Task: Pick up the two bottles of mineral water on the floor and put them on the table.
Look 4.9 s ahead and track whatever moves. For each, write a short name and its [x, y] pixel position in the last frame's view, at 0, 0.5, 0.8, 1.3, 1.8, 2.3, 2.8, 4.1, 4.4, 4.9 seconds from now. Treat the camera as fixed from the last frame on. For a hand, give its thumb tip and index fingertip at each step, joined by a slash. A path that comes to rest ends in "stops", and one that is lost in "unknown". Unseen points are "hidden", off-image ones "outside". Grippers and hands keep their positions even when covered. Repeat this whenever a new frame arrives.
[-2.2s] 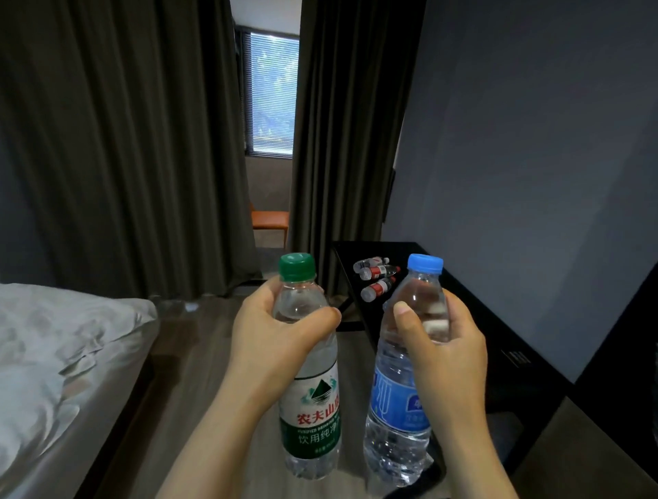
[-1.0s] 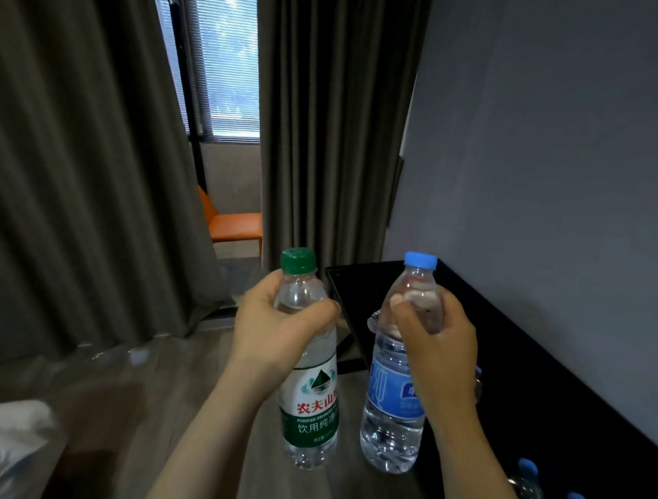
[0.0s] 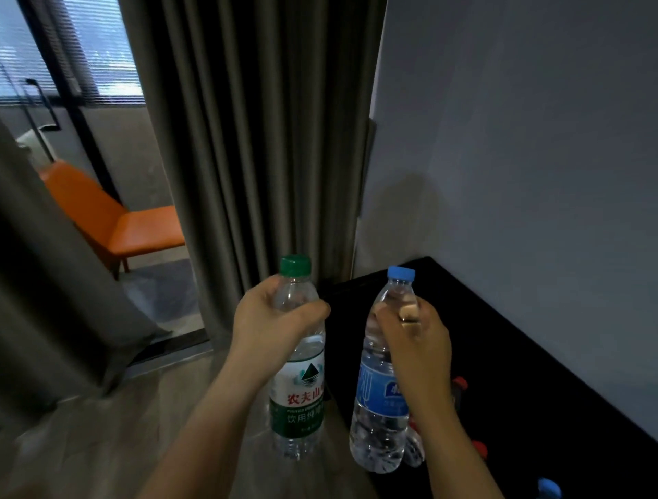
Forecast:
green-capped water bottle: [297, 362] [318, 321] [316, 323] [321, 336] [331, 339] [330, 343] [330, 328] [247, 433] stops
tall blue-capped water bottle: [386, 374] [376, 340] [366, 342] [369, 366] [374, 372] [371, 371] [376, 367] stops
left hand: [323, 307]/[310, 302] [340, 287]/[334, 283] [340, 298]/[333, 295] [343, 320]/[334, 318] [355, 320]/[346, 317] [353, 324]/[347, 318] [352, 316]/[351, 307] [467, 470]/[484, 451] outside outside
right hand: [381, 306]/[386, 301] [376, 297]/[381, 297] [367, 308]/[371, 314] [369, 327]/[376, 339] [376, 333]/[387, 347] [372, 336]/[390, 344] [379, 336]/[390, 336] outside outside unknown

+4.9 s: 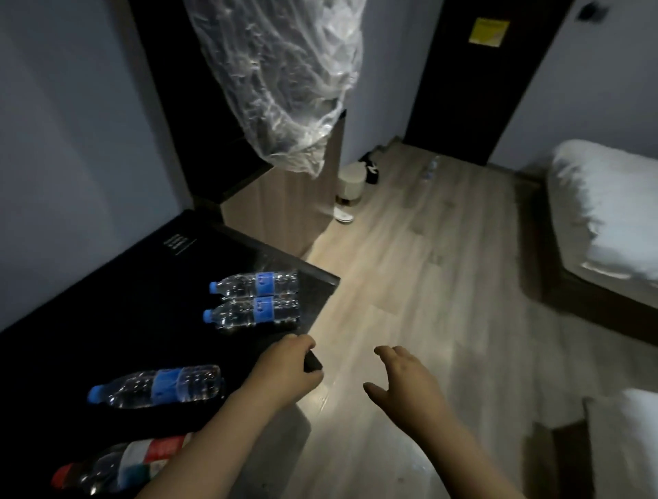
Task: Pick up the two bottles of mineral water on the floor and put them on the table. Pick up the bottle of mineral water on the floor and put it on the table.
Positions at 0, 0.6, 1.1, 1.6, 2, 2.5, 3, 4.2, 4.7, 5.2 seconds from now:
left hand: [325, 366]/[318, 340] [347, 345]/[334, 326] outside unknown
right hand: [360, 376]/[371, 339] [374, 339]/[376, 308] outside unknown

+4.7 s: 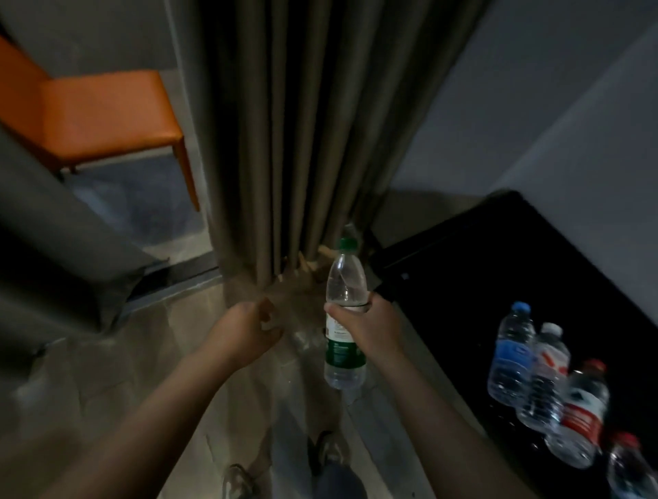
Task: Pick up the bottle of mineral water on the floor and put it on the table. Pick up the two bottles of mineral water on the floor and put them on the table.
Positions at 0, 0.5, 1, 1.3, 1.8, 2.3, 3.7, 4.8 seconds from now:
green-capped water bottle: [347, 314] [486, 282] [507, 282] [502, 288] [518, 282] [563, 271] hidden hidden
left hand: [284, 324]/[276, 307] [417, 263]/[409, 260] [443, 251]/[435, 237] [441, 252]/[434, 239] [464, 246]/[455, 232] [540, 291]/[542, 276] unknown
right hand: [325, 306]/[343, 302] [477, 262]/[480, 275] [501, 270]/[515, 283] [500, 271]/[511, 288] [526, 265]/[550, 271] [616, 349]/[623, 326] unknown

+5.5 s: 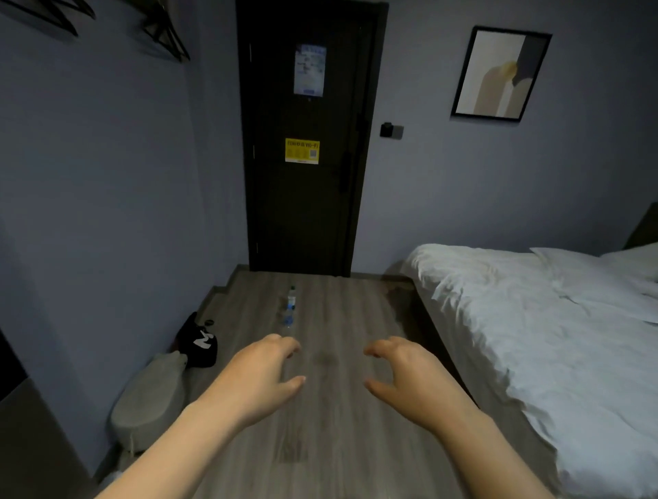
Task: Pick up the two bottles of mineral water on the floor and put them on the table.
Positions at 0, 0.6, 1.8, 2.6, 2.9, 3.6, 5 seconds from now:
small blue-capped water bottle: [290, 317] [290, 317] [290, 317] [290, 317] [290, 317] [290, 317] [280, 241]
green-capped water bottle: [291, 299] [291, 299] [291, 299] [291, 299] [291, 299] [291, 299] [286, 228]
left hand: [310, 371]/[305, 343] [306, 261]/[304, 253] [299, 222]/[298, 222] [288, 239]/[281, 242] [288, 262]/[282, 262] [295, 303]/[287, 302] [280, 234]/[277, 236]
right hand: [361, 375]/[360, 342] [331, 262]/[331, 251] [319, 224]/[319, 222] [303, 237]/[303, 234] [301, 255]/[299, 252] [295, 289]/[292, 283] [287, 222]/[286, 218]

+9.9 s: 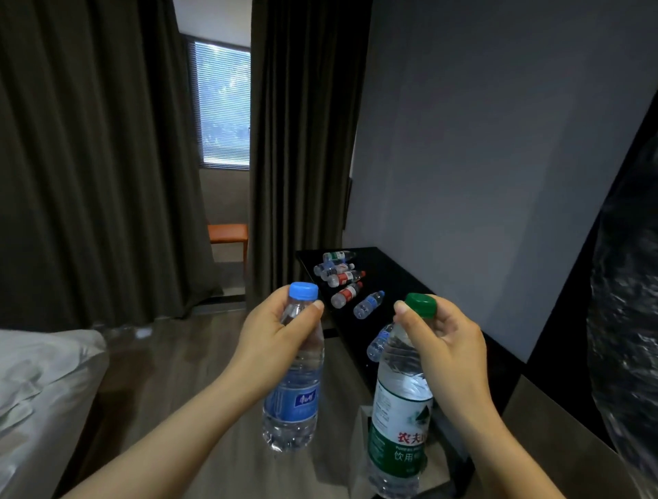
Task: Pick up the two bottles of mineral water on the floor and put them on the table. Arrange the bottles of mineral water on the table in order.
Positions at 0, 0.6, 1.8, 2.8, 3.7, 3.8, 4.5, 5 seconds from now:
small blue-capped water bottle: [294, 370] [297, 264] [338, 254] [358, 291] [363, 299] [363, 297] [356, 288] [356, 288]
green-capped water bottle: [404, 398] [353, 278] [367, 268] [380, 310] [381, 323] [382, 318] [387, 314] [387, 314]
left hand: [317, 303]/[315, 314] [313, 239]/[313, 243] [354, 243]/[351, 247] [374, 281]/[370, 284] [375, 292]/[374, 292] [375, 290]/[375, 289] [334, 262]/[335, 260] [302, 250]/[302, 248]
right hand: [400, 304]/[400, 312] [359, 242]/[359, 245] [377, 251]/[377, 254] [389, 293]/[390, 295] [395, 305]/[403, 307] [394, 301]/[402, 303] [345, 262]/[347, 261] [317, 254]/[319, 254]

